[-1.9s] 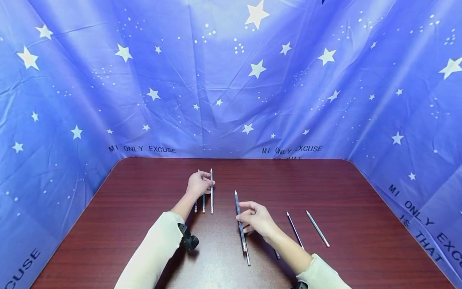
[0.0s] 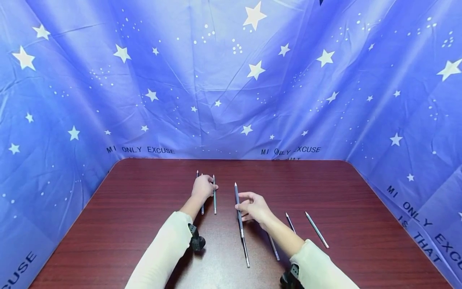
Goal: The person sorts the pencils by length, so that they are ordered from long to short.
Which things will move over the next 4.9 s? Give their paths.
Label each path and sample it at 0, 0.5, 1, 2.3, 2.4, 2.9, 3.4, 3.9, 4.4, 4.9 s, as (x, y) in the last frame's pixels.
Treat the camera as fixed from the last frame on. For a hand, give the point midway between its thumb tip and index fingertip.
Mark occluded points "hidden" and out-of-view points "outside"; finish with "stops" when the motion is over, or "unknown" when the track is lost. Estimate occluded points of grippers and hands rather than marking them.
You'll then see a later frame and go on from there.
dark blue pencil: (239, 210) (232, 199) (228, 194) (223, 193) stops
right hand: (239, 202) (233, 191) (229, 187) (224, 187) stops

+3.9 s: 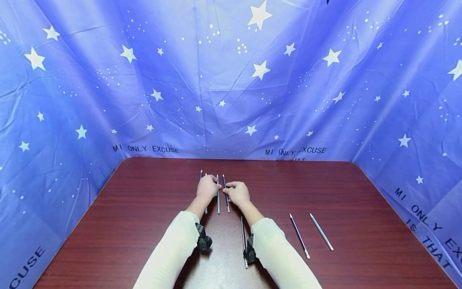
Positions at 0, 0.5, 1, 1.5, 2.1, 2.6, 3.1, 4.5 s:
left hand: (222, 184) (222, 184) (222, 183) (225, 183) (232, 187) (236, 193) (238, 201) (246, 227)
right hand: (227, 188) (227, 188) (227, 188) (231, 185) (240, 187) (252, 193) (261, 199) (293, 216)

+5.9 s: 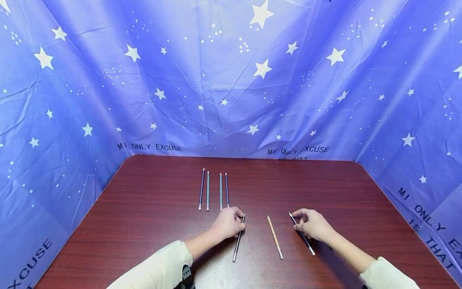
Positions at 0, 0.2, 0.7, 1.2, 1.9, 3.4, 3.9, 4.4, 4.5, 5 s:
black pencil: (239, 238) (239, 238) (237, 234) (237, 233) (241, 228) (242, 223) (243, 219) (240, 209) (240, 206) (238, 196)
dark blue pencil: (302, 234) (302, 233) (302, 234) (298, 227) (287, 222) (268, 222) stops
left hand: (246, 224) (246, 224) (247, 223) (245, 218) (245, 211) (245, 207) (245, 203) (242, 194) (242, 192) (240, 183)
right hand: (297, 225) (297, 225) (297, 225) (295, 220) (286, 213) (268, 212) stops

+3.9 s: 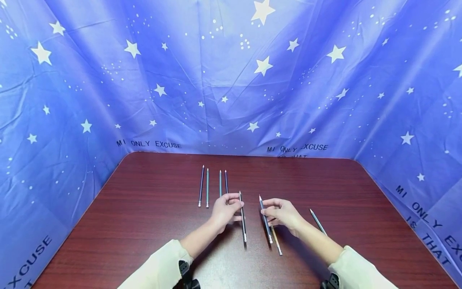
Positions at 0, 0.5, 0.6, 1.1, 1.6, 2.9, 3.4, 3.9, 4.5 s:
black pencil: (243, 216) (239, 207) (239, 203) (238, 194) stops
dark blue pencil: (266, 219) (265, 219) (265, 219) (266, 220) (266, 221) (268, 221) (267, 220) (267, 210) (264, 202)
left hand: (245, 200) (242, 191) (241, 189) (240, 181) (240, 179) (241, 180) (241, 182) stops
right hand: (265, 209) (265, 209) (265, 209) (266, 210) (266, 211) (267, 211) (267, 210) (268, 201) (265, 194)

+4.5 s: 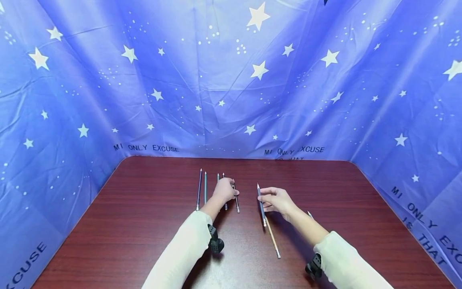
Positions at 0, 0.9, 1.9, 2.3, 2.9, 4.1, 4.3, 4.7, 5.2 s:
dark blue pencil: (261, 205) (255, 197) (250, 193) (247, 193) stops
right hand: (263, 196) (256, 189) (251, 185) (249, 185) (247, 185) (245, 187) (245, 187) (247, 186) (256, 186)

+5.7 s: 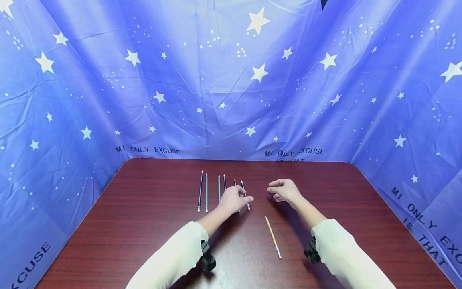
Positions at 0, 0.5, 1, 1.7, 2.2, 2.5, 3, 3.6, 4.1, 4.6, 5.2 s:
yellow pencil: (274, 237) (274, 237) (274, 237) (276, 238) (269, 235) (266, 233) (265, 233) (258, 229) (253, 225) stops
teal pencil: (317, 226) (317, 226) (317, 226) (321, 230) (321, 229) (321, 228) (321, 229) (316, 221) (301, 220) (285, 220) (278, 221)
left hand: (253, 197) (264, 216) (272, 228) (275, 231) (272, 227) (270, 225) (270, 223) (264, 219) (257, 214) stops
right hand: (273, 188) (291, 196) (309, 208) (315, 222) (316, 222) (315, 222) (316, 221) (311, 213) (297, 211) (282, 211) (275, 212)

